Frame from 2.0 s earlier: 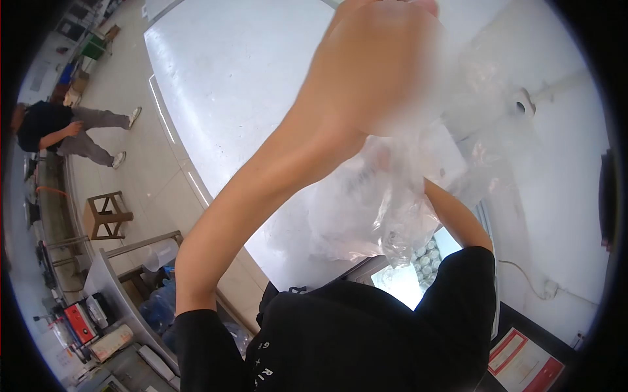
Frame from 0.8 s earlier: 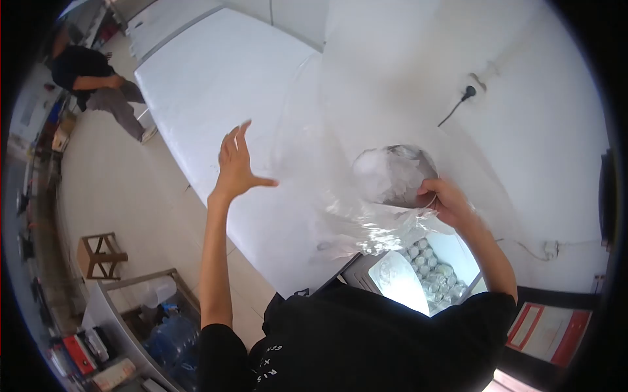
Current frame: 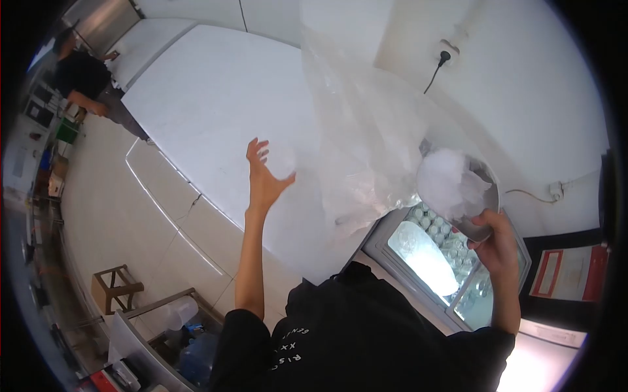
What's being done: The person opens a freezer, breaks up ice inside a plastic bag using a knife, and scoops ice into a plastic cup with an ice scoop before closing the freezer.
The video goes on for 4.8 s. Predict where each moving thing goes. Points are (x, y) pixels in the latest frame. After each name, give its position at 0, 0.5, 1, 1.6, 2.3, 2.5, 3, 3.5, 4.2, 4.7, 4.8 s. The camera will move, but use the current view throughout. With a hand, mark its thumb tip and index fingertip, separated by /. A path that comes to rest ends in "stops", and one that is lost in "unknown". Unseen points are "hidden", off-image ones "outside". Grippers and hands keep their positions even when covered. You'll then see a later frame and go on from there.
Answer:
clear plastic bag of ice: (361, 147) (361, 147) (361, 147) (361, 147) (361, 147) (361, 147) (364, 150) (367, 151) (370, 160) stops
metal ice scoop: (459, 191) (389, 261) (366, 251) (493, 189) (364, 112) (378, 119) (388, 147) (354, 140) (352, 148) (434, 141) (462, 144)
clear plastic cup: (279, 162) (328, 263) (345, 259) (298, 212) (277, 191) (289, 170) (289, 170) (289, 170) (289, 170) (280, 195) (286, 194)
left hand: (295, 174)/(260, 138) (354, 276)/(312, 236) (361, 267)/(322, 245) (316, 223)/(266, 199) (294, 202)/(246, 188) (325, 198)/(300, 184) (341, 204)/(357, 199) (347, 197)/(361, 185) (336, 200)/(329, 168) (293, 204)/(269, 171) (300, 208)/(274, 167)
right hand: (478, 215)/(468, 200) (416, 266)/(413, 240) (388, 256)/(390, 227) (516, 197)/(523, 180) (383, 116)/(377, 103) (394, 116)/(392, 102) (402, 143)/(395, 125) (347, 123)/(339, 124) (360, 129)/(351, 131) (454, 119)/(442, 105) (476, 116)/(465, 102)

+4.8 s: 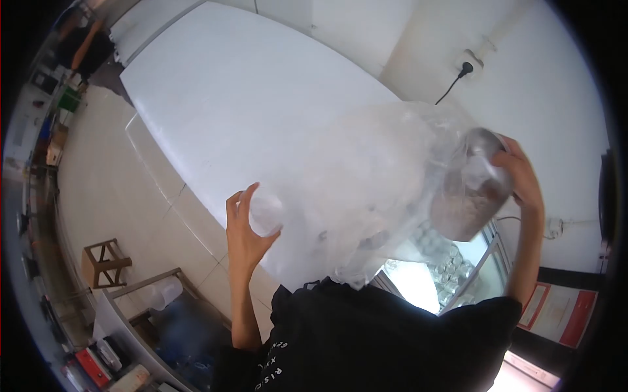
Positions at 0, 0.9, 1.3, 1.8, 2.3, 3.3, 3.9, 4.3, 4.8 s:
clear plastic bag of ice: (363, 191) (363, 191) (363, 191) (363, 191) (374, 193) (425, 249) (382, 224) (395, 193) (391, 203)
metal ice scoop: (471, 184) (423, 120) (449, 161) (373, 176) (390, 239) (434, 186) (477, 240) (376, 214) (415, 186)
clear plastic cup: (265, 211) (289, 236) (250, 204) (254, 203) (254, 203) (254, 203) hidden hidden hidden
left hand: (279, 227)/(252, 183) (311, 265)/(220, 189) (271, 209)/(228, 182) (272, 214)/(231, 189) (338, 238)/(347, 231) (409, 298)/(414, 272) (357, 237)/(361, 212) (368, 195)/(377, 157) (374, 219)/(363, 205)
right hand: (495, 158)/(486, 135) (509, 103)/(476, 49) (485, 166)/(476, 132) (396, 167)/(391, 151) (418, 235)/(416, 226) (452, 185)/(448, 184) (486, 231)/(502, 230) (380, 203)/(387, 192) (409, 189)/(415, 181)

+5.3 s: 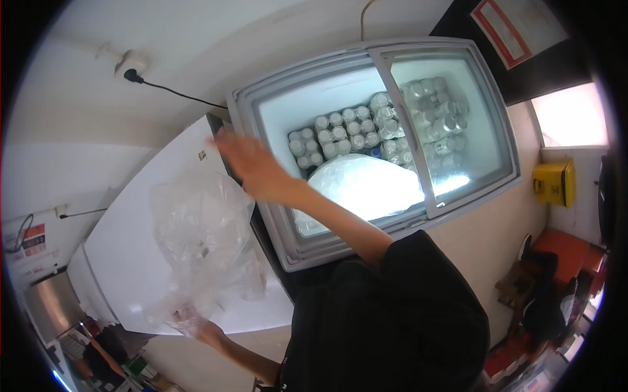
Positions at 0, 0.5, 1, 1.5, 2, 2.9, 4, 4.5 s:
clear plastic bag of ice: (206, 245) (163, 265) (244, 161) (352, 102) (353, 106) (333, 134) stops
sliding glass freezer lid: (446, 120) (446, 120) (446, 120) (446, 120) (446, 120) (445, 108) (322, 184) (324, 192)
left hand: (183, 306)/(174, 303) (148, 309)/(136, 293) (122, 255)/(114, 219) (305, 95)/(295, 86) (328, 100)/(321, 99) (328, 156)/(319, 133) (243, 329)/(231, 336) (213, 317)/(201, 325)
right hand: (229, 188)/(208, 154) (137, 236)/(119, 229) (284, 144)/(302, 105) (377, 121)/(379, 102) (379, 120)/(379, 109) (386, 130)/(402, 108) (250, 185)/(263, 158) (334, 232)/(335, 223)

